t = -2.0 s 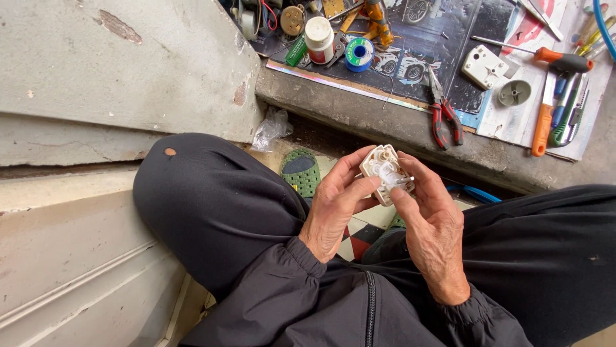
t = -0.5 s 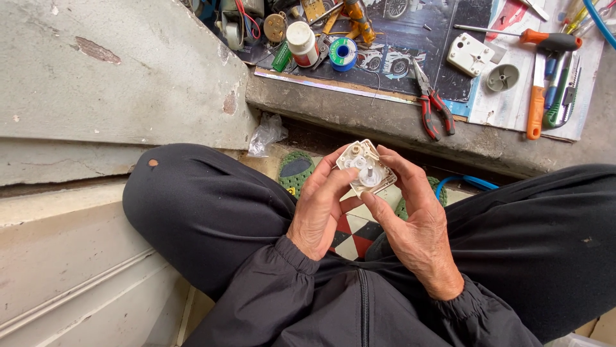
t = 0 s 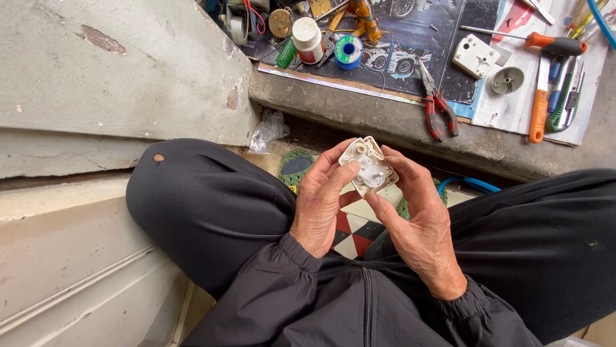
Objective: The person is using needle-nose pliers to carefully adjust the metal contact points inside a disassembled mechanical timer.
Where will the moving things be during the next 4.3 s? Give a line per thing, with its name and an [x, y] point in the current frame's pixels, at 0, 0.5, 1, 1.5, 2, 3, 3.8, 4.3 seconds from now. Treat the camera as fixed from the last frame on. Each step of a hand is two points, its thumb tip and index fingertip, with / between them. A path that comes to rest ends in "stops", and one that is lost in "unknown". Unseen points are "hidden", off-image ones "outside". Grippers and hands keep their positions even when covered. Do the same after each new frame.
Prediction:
right hand: [368, 204]/[387, 153] [368, 204]/[389, 152] [372, 202]/[386, 160] [375, 197]/[381, 165] [398, 189]/[405, 156] [402, 186]/[397, 166] [401, 185]/[393, 168] [394, 188]/[391, 169]

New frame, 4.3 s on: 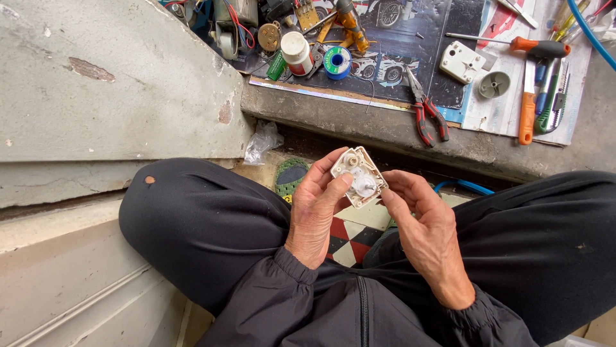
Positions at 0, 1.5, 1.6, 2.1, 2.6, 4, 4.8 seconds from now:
open white timer mechanism: [359, 176] [357, 180] [356, 179] [353, 161] [358, 147] [391, 188] [375, 154]
red-handled needle-nose pliers: [424, 104] [424, 104] [424, 104] [424, 104] [447, 124] [436, 242] [391, 220]
left hand: [347, 183]/[346, 153] [351, 182]/[351, 155] [349, 179]/[349, 152] [347, 154]/[339, 135] [348, 140]/[348, 117] [380, 181]/[395, 157] [365, 157]/[363, 130]
right hand: [384, 197]/[381, 178] [363, 198]/[373, 201] [366, 194]/[374, 199] [402, 141]/[416, 152] [438, 107]/[442, 101] [435, 247]/[424, 275] [393, 216]/[365, 234]

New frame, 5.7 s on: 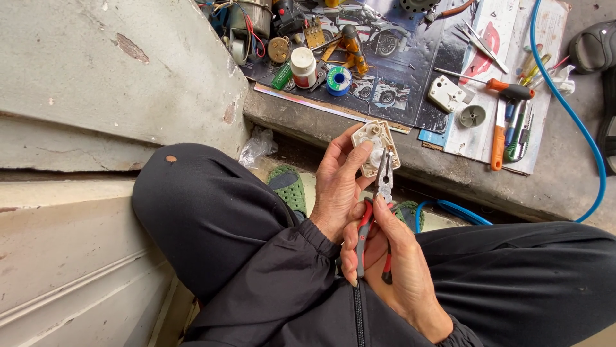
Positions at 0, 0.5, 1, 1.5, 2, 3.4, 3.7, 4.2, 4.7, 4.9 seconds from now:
red-handled needle-nose pliers: [381, 203] [388, 203] [384, 205] [381, 202] [379, 201] [424, 121] stops
left hand: [366, 151]/[363, 130] [370, 158]/[367, 124] [368, 159]/[364, 127] [367, 159]/[359, 127] [363, 154]/[356, 125] [360, 152]/[357, 128] [363, 154]/[359, 119] [356, 150]/[360, 125] [364, 145]/[359, 121] [370, 145]/[363, 120]
right hand: [384, 198]/[356, 214] [391, 199]/[361, 213] [385, 200]/[356, 217] [382, 199]/[353, 216] [379, 199]/[348, 209] [386, 178]/[389, 151] [387, 178]/[397, 150] [377, 179]/[394, 152] [384, 169]/[388, 146] [379, 169]/[390, 144]

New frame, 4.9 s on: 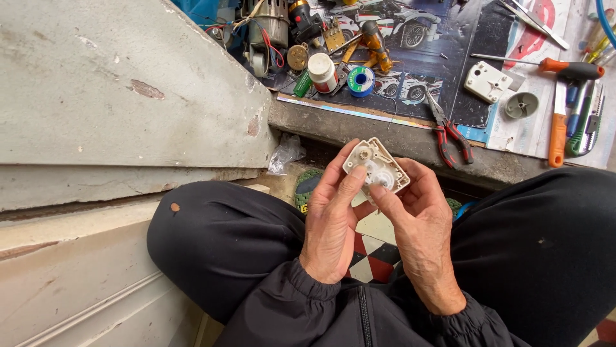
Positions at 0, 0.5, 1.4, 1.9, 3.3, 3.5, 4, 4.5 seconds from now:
open white timer mechanism: [376, 171] [376, 171] [372, 174] [368, 175] [370, 180] stops
left hand: [360, 175]/[359, 142] [360, 188]/[358, 143] [360, 190]/[352, 147] [354, 188]/[350, 153] [357, 191]/[354, 156] [357, 191]/[353, 154] [353, 189]/[352, 154] [352, 184]/[352, 156]
right hand: [377, 195]/[393, 163] [380, 193]/[389, 165] [383, 200]/[388, 166] [375, 202]/[386, 171] [378, 205]/[386, 173] [377, 205]/[385, 172] [373, 207]/[385, 174] [368, 201]/[387, 175]

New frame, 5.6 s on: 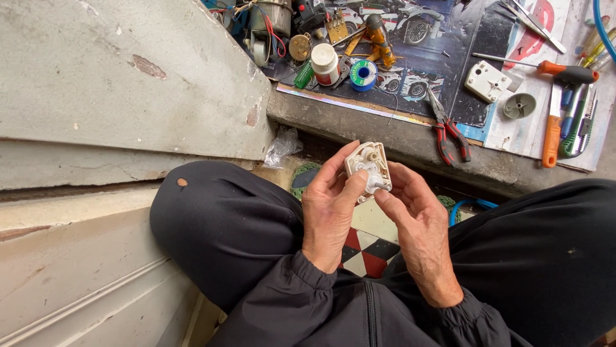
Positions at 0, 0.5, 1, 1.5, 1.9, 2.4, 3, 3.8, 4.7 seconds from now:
open white timer mechanism: [369, 171] [361, 164] [359, 172] [369, 166] [370, 155] [377, 153] [377, 161] [395, 180] [414, 206]
red-handled needle-nose pliers: [444, 123] [444, 123] [444, 123] [444, 123] [445, 131] [449, 192] [401, 223] [431, 246] [472, 262]
left hand: [363, 180]/[357, 146] [361, 180]/[353, 145] [359, 184]/[352, 155] [356, 170]/[360, 152] [349, 156]/[367, 154] [358, 164]/[364, 137] [360, 173]/[363, 149] [379, 184]/[397, 163] [398, 205]/[425, 177]
right hand: [381, 198]/[384, 166] [376, 198]/[383, 184] [383, 206]/[371, 195] [397, 184]/[407, 183] [432, 140]/[450, 129] [439, 196]/[418, 185] [400, 229]/[370, 227] [436, 246]/[407, 259] [474, 272]/[459, 292]

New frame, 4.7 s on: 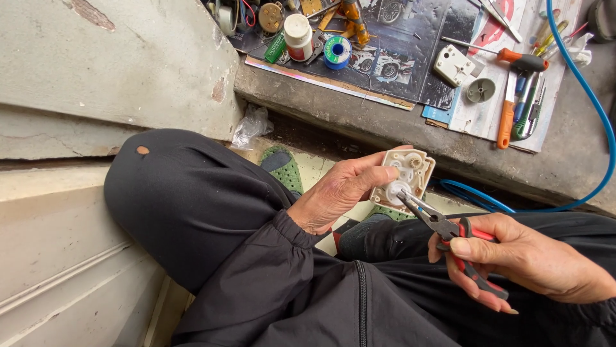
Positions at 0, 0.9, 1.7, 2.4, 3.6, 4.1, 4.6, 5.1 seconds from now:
open white timer mechanism: [402, 179] [410, 205] [378, 143] [369, 127] [369, 132] [370, 132] [371, 134] [373, 138]
red-handled needle-nose pliers: [454, 232] [466, 239] [426, 126] [411, 105] stops
small white forked plastic piece: hidden hidden hidden hidden [402, 125] [402, 132] [428, 131] [413, 134]
left hand: [389, 177]/[412, 151] [399, 196]/[418, 186] [364, 141]/[371, 123] [345, 130]/[360, 108] [343, 131]/[358, 111] [343, 130]/[358, 113] [344, 132]/[358, 115] [345, 133]/[362, 118]
right hand: [454, 242]/[438, 262] [469, 248]/[460, 272] [415, 133]/[426, 137] [361, 154]/[377, 135] [390, 147]/[404, 136] [390, 152]/[406, 136] [447, 138]/[433, 136] [431, 140]/[422, 137]

